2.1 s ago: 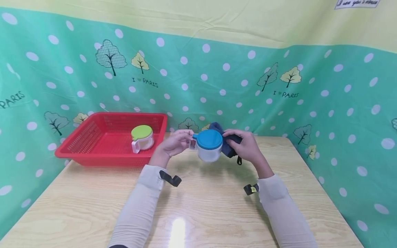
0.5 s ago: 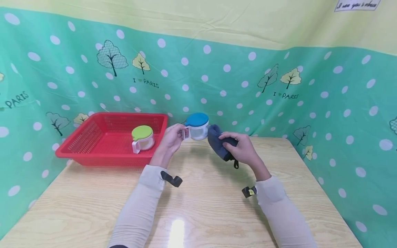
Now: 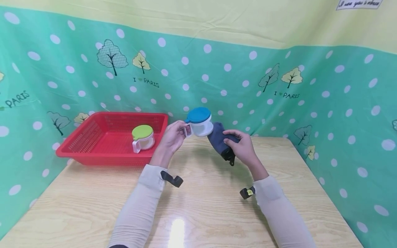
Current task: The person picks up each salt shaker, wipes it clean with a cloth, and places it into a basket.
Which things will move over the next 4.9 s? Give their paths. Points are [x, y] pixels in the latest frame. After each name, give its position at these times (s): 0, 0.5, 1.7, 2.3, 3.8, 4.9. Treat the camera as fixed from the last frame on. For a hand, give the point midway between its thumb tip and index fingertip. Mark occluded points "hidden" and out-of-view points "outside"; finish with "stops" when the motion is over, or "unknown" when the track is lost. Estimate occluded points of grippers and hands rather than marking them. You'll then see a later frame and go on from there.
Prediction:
salt shaker with blue lid: [200, 122] [204, 121] [200, 121] [202, 120] [205, 129] [201, 132]
dark blue cloth: [220, 141] [213, 148] [212, 148] [212, 142] [224, 123] [217, 121]
right hand: [222, 137] [215, 140] [213, 140] [213, 133] [226, 119] [219, 135]

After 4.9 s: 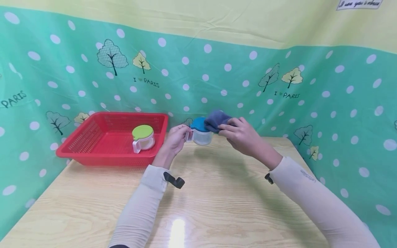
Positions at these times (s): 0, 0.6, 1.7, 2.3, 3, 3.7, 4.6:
salt shaker with blue lid: [201, 132] [208, 137] [204, 141] [209, 142] [207, 140] [208, 138] [203, 132]
dark blue cloth: [216, 121] [216, 118] [211, 127] [213, 123] [216, 127] [222, 122] [223, 132]
left hand: [187, 130] [194, 134] [193, 136] [196, 137] [194, 137] [194, 136] [188, 132]
right hand: [219, 135] [218, 132] [212, 142] [214, 137] [218, 140] [223, 131] [222, 138]

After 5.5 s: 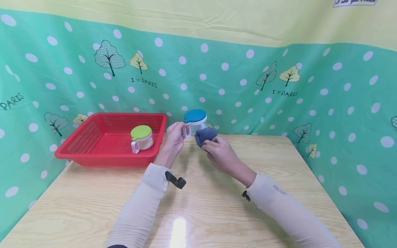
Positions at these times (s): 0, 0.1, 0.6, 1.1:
salt shaker with blue lid: [196, 121] [195, 121] [189, 121] [167, 120]
dark blue cloth: [205, 136] [204, 138] [200, 147] [211, 147]
left hand: [183, 125] [182, 125] [175, 123] [152, 122]
right hand: [203, 151] [202, 152] [205, 155] [216, 152]

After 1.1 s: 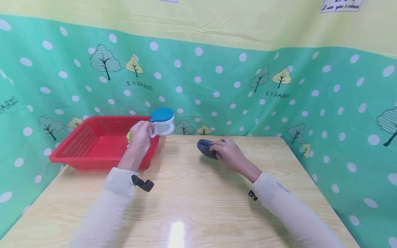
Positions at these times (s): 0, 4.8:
salt shaker with blue lid: [163, 122] [115, 139]
dark blue cloth: [207, 148] [242, 151]
left hand: [148, 124] [96, 137]
right hand: [212, 152] [242, 149]

